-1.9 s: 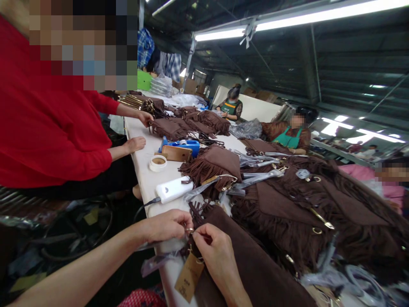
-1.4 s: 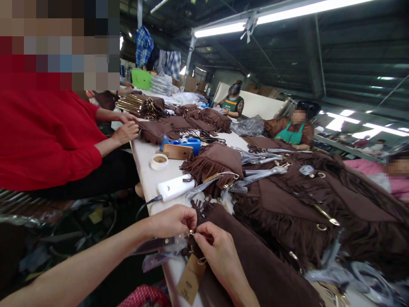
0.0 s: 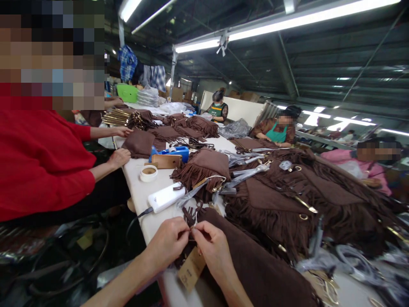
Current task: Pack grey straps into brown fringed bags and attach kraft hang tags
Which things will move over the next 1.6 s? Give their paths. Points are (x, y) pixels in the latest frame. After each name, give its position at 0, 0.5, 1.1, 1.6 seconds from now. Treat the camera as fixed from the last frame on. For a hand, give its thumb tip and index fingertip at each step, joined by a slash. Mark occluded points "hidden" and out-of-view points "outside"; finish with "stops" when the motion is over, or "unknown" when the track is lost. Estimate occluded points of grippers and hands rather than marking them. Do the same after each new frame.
kraft hang tag: (191, 269) (191, 269) (193, 267) (189, 254)
left hand: (186, 233)/(187, 243) (185, 232)/(184, 240) (188, 232)/(187, 237) (185, 231)/(185, 234)

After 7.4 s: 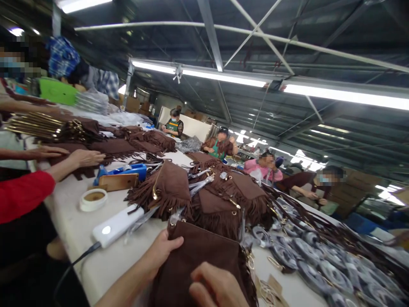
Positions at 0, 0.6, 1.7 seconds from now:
brown fringed suede bag: (201, 260) (194, 283) (193, 231)
left hand: (187, 236)/(183, 232) (181, 257)/(182, 254) (154, 216)/(149, 212)

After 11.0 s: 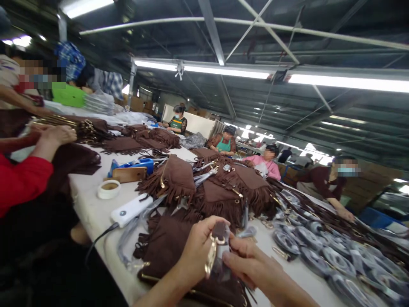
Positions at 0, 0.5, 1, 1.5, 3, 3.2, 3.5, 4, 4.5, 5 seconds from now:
brown fringed suede bag: (179, 260) (179, 260) (179, 260) (179, 260) (208, 263) (208, 258) (206, 254) (203, 248) (205, 246) (204, 252)
coiled grey wrapped strap with gold clasps: (220, 254) (198, 268) (211, 269) (241, 224) hidden outside outside outside (234, 289) (238, 294)
left hand: (225, 229)/(231, 228) (211, 230)/(214, 228) (223, 229)/(229, 227) (235, 233)/(247, 225) (187, 250)/(191, 261) (194, 239)/(196, 248) (196, 231)/(198, 239) (190, 219)/(191, 226) (179, 230)/(187, 226) (164, 254)/(172, 253)
right hand: (219, 254)/(228, 266) (223, 259)/(218, 263) (243, 226)/(238, 225) (243, 225)/(252, 235) unknown

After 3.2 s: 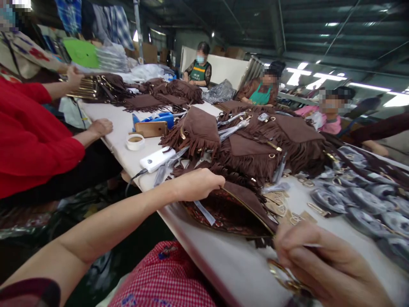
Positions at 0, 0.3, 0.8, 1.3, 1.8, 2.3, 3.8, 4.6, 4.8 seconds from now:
brown fringed suede bag: (230, 203) (228, 199) (225, 195) (227, 194) (225, 198) (226, 197) (216, 185) stops
coiled grey wrapped strap with gold clasps: (300, 297) (297, 277) (281, 278) (255, 229) (260, 234) (259, 234) (235, 247) (218, 230) (219, 233)
left hand: (215, 186)/(218, 194) (217, 179)/(220, 186) (212, 168)/(212, 175) (200, 178)/(208, 176) (186, 195)/(194, 195) (188, 192)/(194, 194) (208, 203)/(210, 204) (205, 196)/(207, 198) (204, 192)/(204, 193)
right hand: (287, 247)/(281, 259) (226, 223)/(223, 232) (225, 213)/(226, 223) (202, 200)/(203, 208) (200, 201)/(202, 208) (202, 205)/(199, 210) (219, 173)/(217, 180) (215, 184)/(211, 189) (214, 184)/(211, 189)

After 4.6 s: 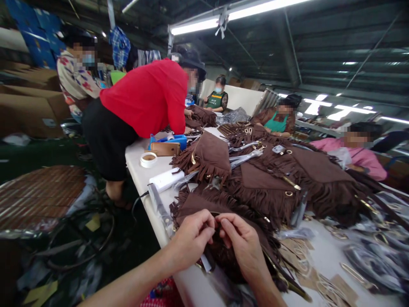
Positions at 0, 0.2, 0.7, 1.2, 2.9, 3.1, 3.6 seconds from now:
brown fringed suede bag: (224, 226) (224, 226) (224, 226) (224, 226) (233, 237) (229, 238) (221, 238)
coiled grey wrapped strap with gold clasps: (220, 281) (222, 286) (221, 286) (223, 285) (235, 301) (231, 247) hidden
left hand: (210, 232)/(212, 235) (209, 227)/(209, 228) (209, 228)/(213, 225) (211, 228)/(213, 225) (207, 217)/(216, 219) (209, 221)/(218, 221) (202, 252)/(208, 255)
right hand: (221, 220)/(217, 224) (221, 220)/(217, 224) (216, 227)/(215, 230) (216, 226)/(215, 230) outside (244, 254)/(237, 245) (284, 299)/(272, 277)

